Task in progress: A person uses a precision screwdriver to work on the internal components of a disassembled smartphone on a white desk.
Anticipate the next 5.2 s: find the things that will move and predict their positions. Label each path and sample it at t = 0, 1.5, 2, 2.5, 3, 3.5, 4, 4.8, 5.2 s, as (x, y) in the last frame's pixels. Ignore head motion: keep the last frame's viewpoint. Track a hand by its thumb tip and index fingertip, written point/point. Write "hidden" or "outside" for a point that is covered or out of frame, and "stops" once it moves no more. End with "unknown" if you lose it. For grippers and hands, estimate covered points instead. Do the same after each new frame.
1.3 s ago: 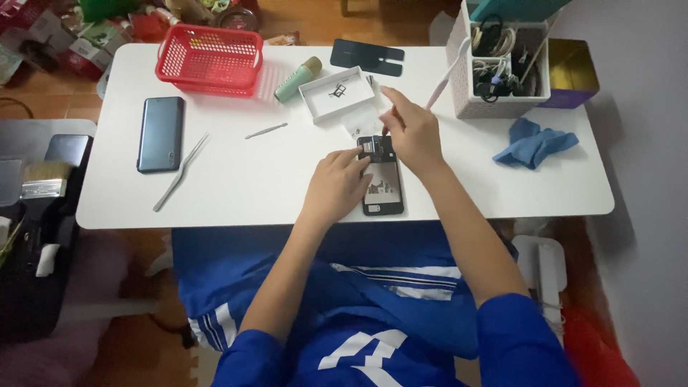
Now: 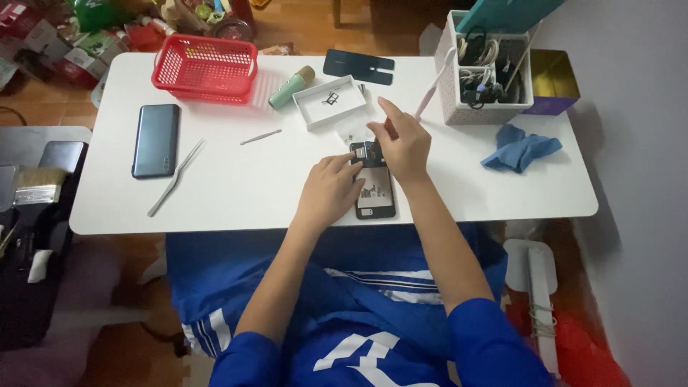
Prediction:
right hand: (371, 121)/(381, 98) (377, 121)/(377, 100) (379, 121)/(383, 99) (377, 121)/(380, 102) (374, 121)/(379, 100) (378, 123)/(384, 99) (372, 125)/(384, 95) (389, 117)/(385, 94) (388, 116)/(385, 93)

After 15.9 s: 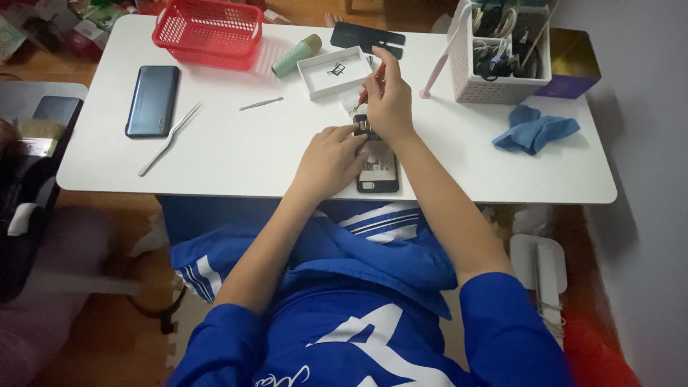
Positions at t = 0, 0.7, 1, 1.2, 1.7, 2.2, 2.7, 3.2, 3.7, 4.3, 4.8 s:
red precision screwdriver: (370, 86) (373, 84) (392, 82) (406, 89) (419, 101) (416, 102) (425, 101) stops
right hand: (371, 76)/(371, 51) (374, 74)/(378, 49) (394, 68)/(414, 46) (401, 79)/(419, 65) (424, 86)/(439, 78) (418, 90)/(434, 79) (432, 88)/(449, 81) (434, 87)/(451, 83) (432, 88)/(449, 83) (432, 89)/(451, 82) (426, 88)/(441, 82)

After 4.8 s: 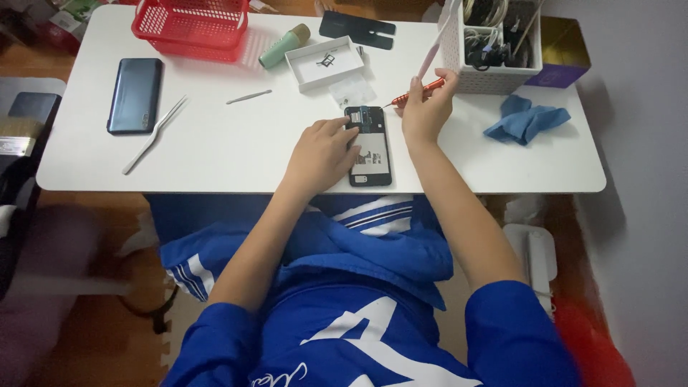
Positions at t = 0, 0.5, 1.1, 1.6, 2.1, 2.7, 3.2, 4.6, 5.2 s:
red precision screwdriver: (417, 91) (405, 88) (381, 83) (385, 82) (386, 82) (388, 80) (387, 80) (364, 86) (374, 81)
right hand: (417, 79)/(432, 74) (402, 80)/(414, 59) (382, 63)/(373, 42) (379, 71)/(380, 50) (382, 67)/(380, 51) (386, 70)/(386, 46) (377, 73)/(383, 50) (364, 85)/(369, 74) (378, 74)/(388, 62)

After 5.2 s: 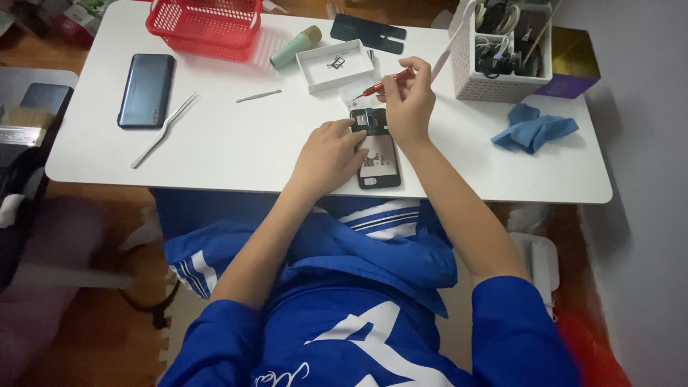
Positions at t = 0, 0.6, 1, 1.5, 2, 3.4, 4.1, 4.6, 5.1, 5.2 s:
red precision screwdriver: (385, 84) (390, 80) (395, 78) (433, 102) (423, 111) stops
right hand: (389, 77)/(400, 66) (394, 75)/(406, 68) (402, 72)/(413, 65) (438, 96)/(456, 82) (429, 103)/(441, 88) stops

